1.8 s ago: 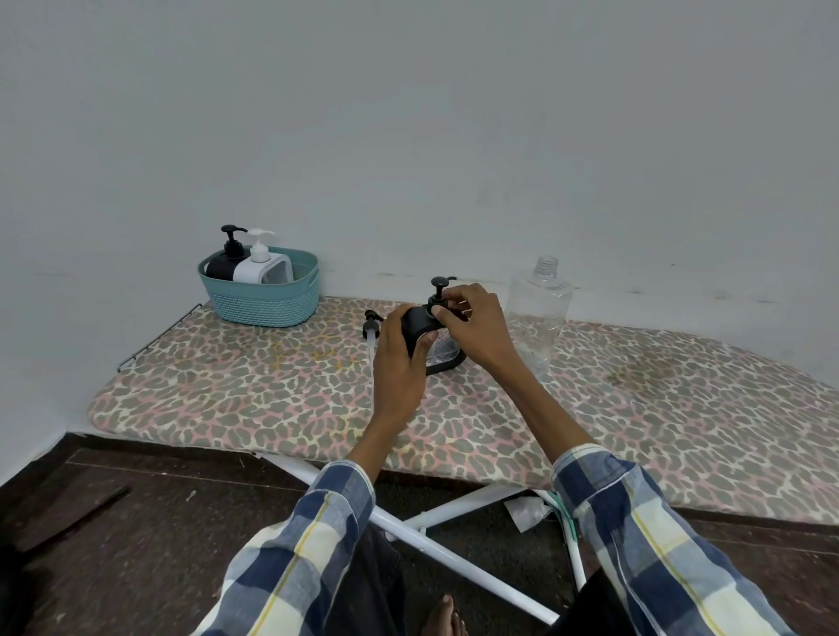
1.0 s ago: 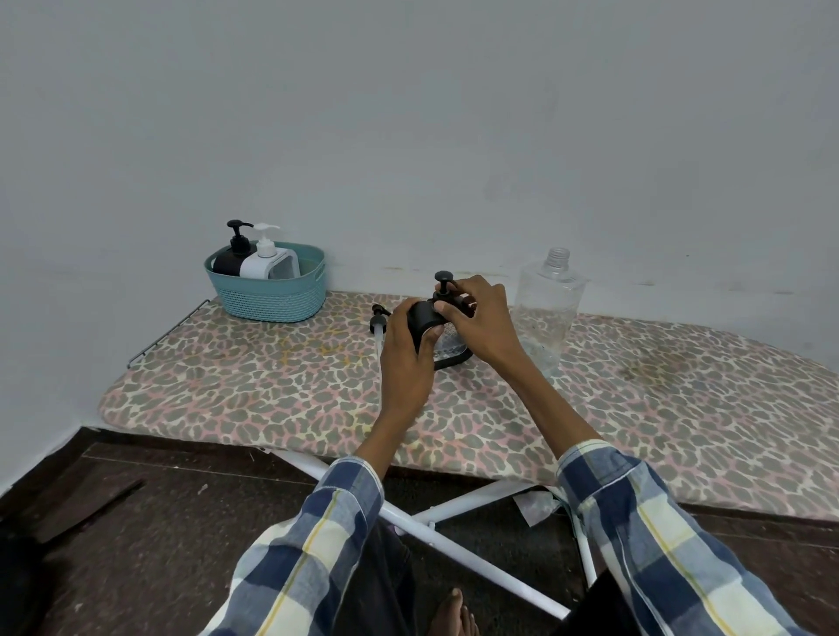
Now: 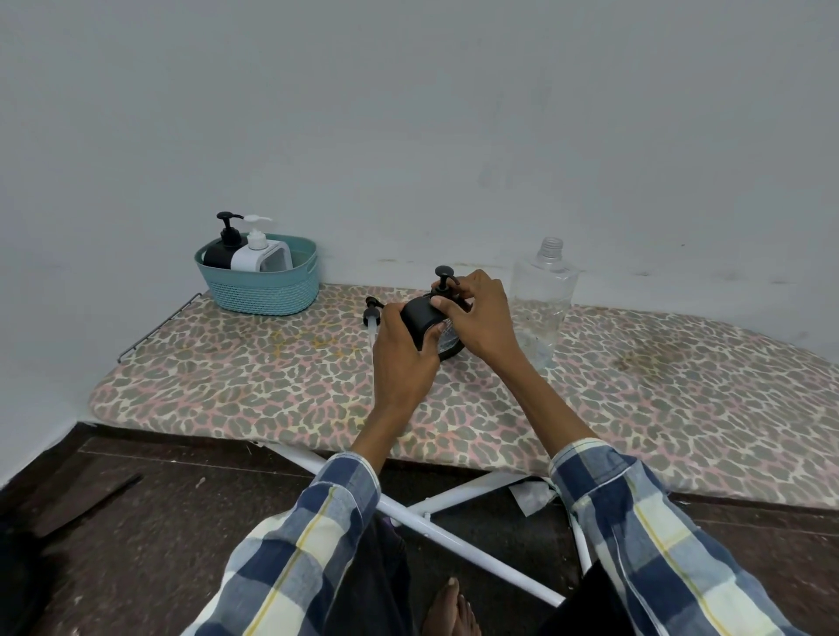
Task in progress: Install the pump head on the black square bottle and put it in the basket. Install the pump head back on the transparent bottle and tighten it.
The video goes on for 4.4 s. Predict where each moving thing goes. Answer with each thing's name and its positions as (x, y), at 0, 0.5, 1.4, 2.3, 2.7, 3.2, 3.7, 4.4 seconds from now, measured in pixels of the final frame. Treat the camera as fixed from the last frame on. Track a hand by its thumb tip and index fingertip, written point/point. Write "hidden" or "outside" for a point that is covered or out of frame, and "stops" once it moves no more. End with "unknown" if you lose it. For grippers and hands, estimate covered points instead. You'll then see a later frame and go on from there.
black square pump bottle: (433, 323) (433, 318) (281, 215) (290, 256) (281, 255) stops
left hand: (438, 322)/(412, 313) (435, 317)/(414, 313) (279, 224)/(259, 215) (259, 254)/(264, 255) (242, 271)/(221, 265) (257, 272)/(221, 258) (288, 297)/(242, 271) (342, 306)/(345, 315)
right hand: (433, 294)/(436, 291) (437, 303)/(442, 289) (279, 230)/(300, 191) (288, 282)/(304, 250) (290, 281)/(301, 254) (290, 278)/(303, 250) (358, 282)/(358, 272) (371, 306)/(387, 318)

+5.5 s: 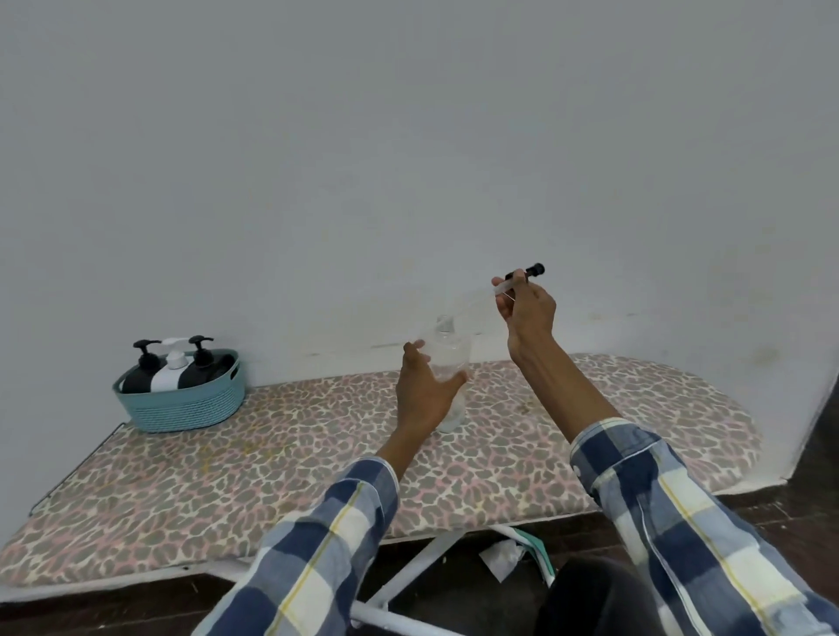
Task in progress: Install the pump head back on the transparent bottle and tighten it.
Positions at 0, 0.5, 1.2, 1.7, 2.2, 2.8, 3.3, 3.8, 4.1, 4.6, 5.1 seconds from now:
black pump head with long tube: (522, 275) (519, 301) (478, 289) (382, 307) (383, 327) stops
transparent plastic bottle: (447, 367) (366, 361) (358, 378) (391, 389) (394, 397) stops
left hand: (468, 370)/(423, 344) (383, 383)/(350, 335) (373, 399)/(343, 350) (411, 380)/(370, 346) (410, 390)/(376, 367) (411, 403)/(379, 380) (409, 362)/(379, 340) (410, 365)/(378, 348) stops
right hand: (514, 273)/(504, 283) (510, 299)/(500, 308) (469, 288)/(472, 290) (382, 323)/(383, 310) (373, 342)/(393, 334) (375, 335)/(377, 331) (378, 332)/(378, 326) (382, 336)/(377, 328) (370, 342)/(387, 328) (373, 336)/(387, 331) (378, 335)/(384, 331)

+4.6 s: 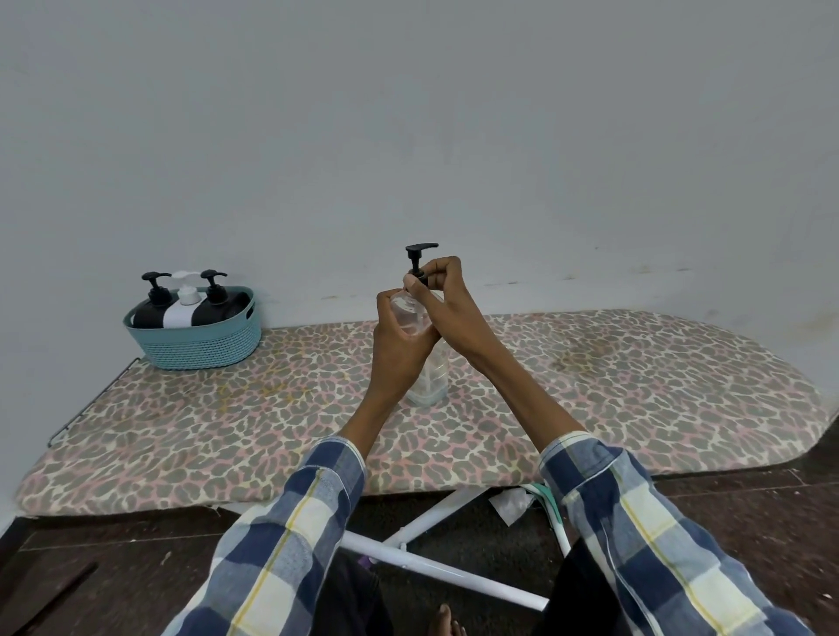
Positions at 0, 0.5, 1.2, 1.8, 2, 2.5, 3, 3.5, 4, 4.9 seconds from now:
black pump head with long tube: (417, 266) (416, 270) (413, 273) (411, 271) (413, 269) (417, 268) (419, 286) (423, 281) (450, 278) (454, 293)
transparent plastic bottle: (421, 348) (422, 348) (420, 350) (417, 349) (419, 347) (422, 348) (425, 370) (429, 371) (444, 372) (449, 385)
left hand: (444, 311)/(408, 291) (446, 312)/(408, 291) (448, 311)/(408, 290) (448, 329)/(435, 293) (449, 326)/(429, 288) (454, 321)/(418, 295) (435, 375)/(457, 346) (443, 363)/(461, 324) (473, 360)/(461, 314) (496, 361)/(448, 314)
right hand: (407, 278)/(421, 273) (412, 277)/(418, 273) (417, 278)/(407, 279) (409, 287)/(393, 279) (411, 284)/(398, 276) (413, 286)/(406, 276) (394, 330)/(417, 332) (393, 303)/(402, 329) (419, 303)/(433, 328) (426, 312)/(416, 336)

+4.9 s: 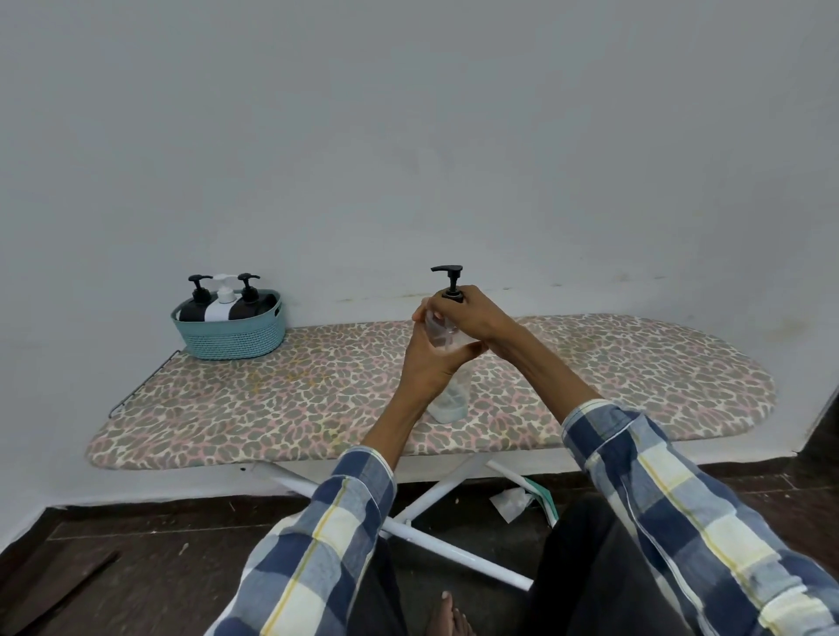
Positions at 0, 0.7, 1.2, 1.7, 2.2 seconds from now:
black pump head with long tube: (452, 286) (455, 284) (343, 265) (292, 253) (293, 249)
transparent plastic bottle: (448, 363) (451, 368) (358, 330) (307, 302) (298, 299)
left hand: (487, 341)/(448, 306) (462, 360)/(444, 339) (380, 318)/(338, 314) (315, 302)/(295, 294) (309, 299)/(290, 286)
right hand: (430, 302)/(421, 321) (428, 295)/(440, 312) (373, 300)/(381, 301) (314, 291)/(319, 272) (311, 289)/(316, 275)

